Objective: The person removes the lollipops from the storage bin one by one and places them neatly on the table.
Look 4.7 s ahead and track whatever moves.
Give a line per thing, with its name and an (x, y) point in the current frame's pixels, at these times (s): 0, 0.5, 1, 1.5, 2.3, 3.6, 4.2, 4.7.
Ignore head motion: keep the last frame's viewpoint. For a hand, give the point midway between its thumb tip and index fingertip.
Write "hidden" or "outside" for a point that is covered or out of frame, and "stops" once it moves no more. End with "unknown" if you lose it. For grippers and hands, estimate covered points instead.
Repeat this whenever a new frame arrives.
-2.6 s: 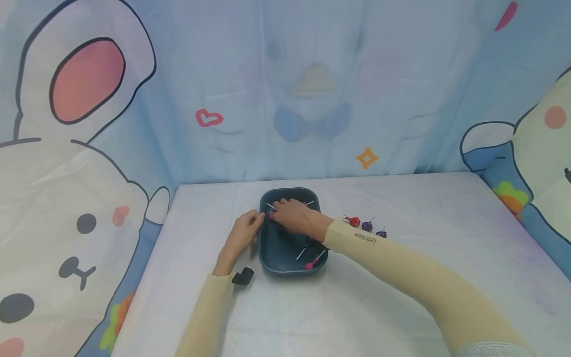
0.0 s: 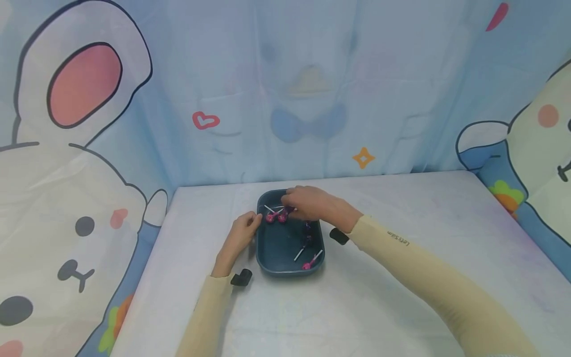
purple lollipop: (288, 209) (295, 202) (304, 198) (314, 197) (334, 197) (361, 207) stops
right hand: (304, 212) (310, 206) (319, 203) (329, 201) (348, 201) (374, 211) (373, 207) (364, 191)

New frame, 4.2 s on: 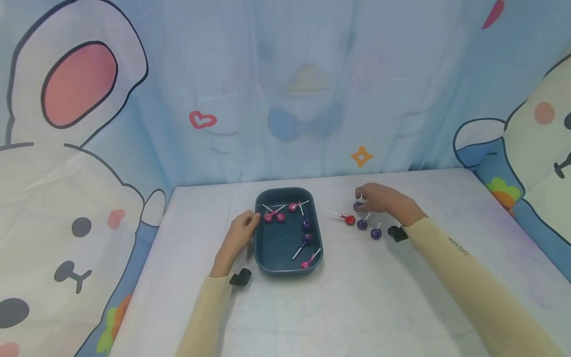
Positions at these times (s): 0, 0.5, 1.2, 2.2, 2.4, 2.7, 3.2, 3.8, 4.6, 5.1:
purple lollipop: (307, 239) (307, 239) (307, 239) (307, 239) (307, 239) (307, 239) (302, 245) (302, 244) (296, 240) (294, 237)
right hand: (371, 205) (362, 190) (342, 192) (312, 219) (313, 226) (314, 233) (316, 235) (317, 236) (310, 233) (308, 230)

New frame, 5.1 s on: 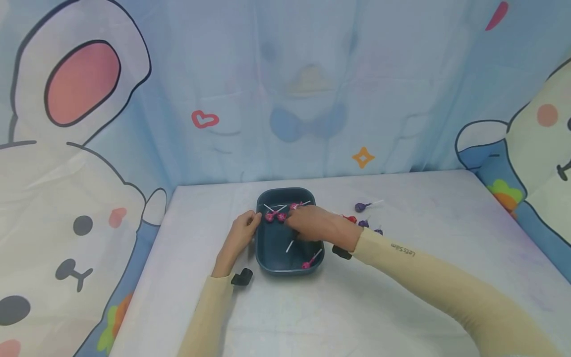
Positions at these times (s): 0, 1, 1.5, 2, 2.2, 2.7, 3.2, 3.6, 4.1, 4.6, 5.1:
purple lollipop: (295, 237) (308, 216) (324, 210) (344, 208) (345, 213) (342, 231) (345, 233) (343, 234) stops
right hand: (309, 231) (322, 218) (337, 214) (355, 212) (358, 217) (355, 233) (359, 237) (355, 234) (349, 212) (342, 212) (331, 215)

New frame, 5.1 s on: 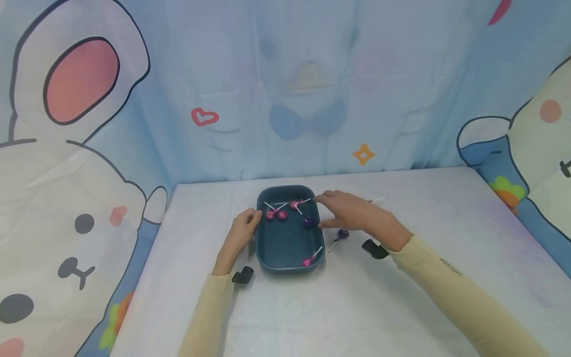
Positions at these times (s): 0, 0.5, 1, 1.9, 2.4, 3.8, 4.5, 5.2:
pink lollipop: (308, 262) (308, 262) (308, 262) hidden hidden (297, 241) (308, 230) (325, 226)
right hand: (331, 213) (319, 219) (312, 229) (316, 255) (318, 256) (310, 245) (321, 237) (337, 233)

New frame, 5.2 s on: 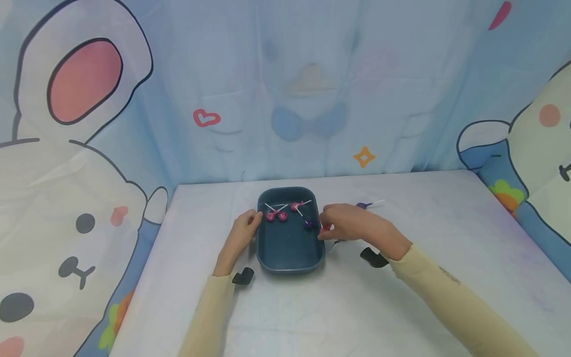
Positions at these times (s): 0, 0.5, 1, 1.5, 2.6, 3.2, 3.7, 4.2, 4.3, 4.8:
pink lollipop: (326, 227) (339, 226) (350, 230) (356, 235) stops
right hand: (337, 235) (351, 233) (360, 239) (366, 239) (359, 216) (345, 208) (330, 214) (321, 219) (320, 218) (318, 223)

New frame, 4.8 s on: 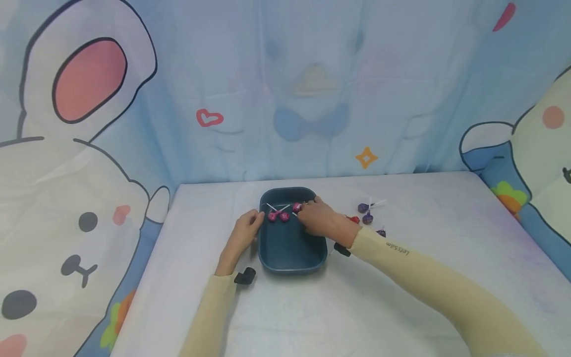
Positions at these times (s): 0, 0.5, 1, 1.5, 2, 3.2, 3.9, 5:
purple lollipop: (303, 223) (300, 223) (299, 223) (297, 223) (303, 219) (337, 207) (355, 215) (361, 224)
right hand: (320, 223) (321, 226) (318, 225) (311, 224) (317, 220) (352, 211) (367, 219) (373, 226)

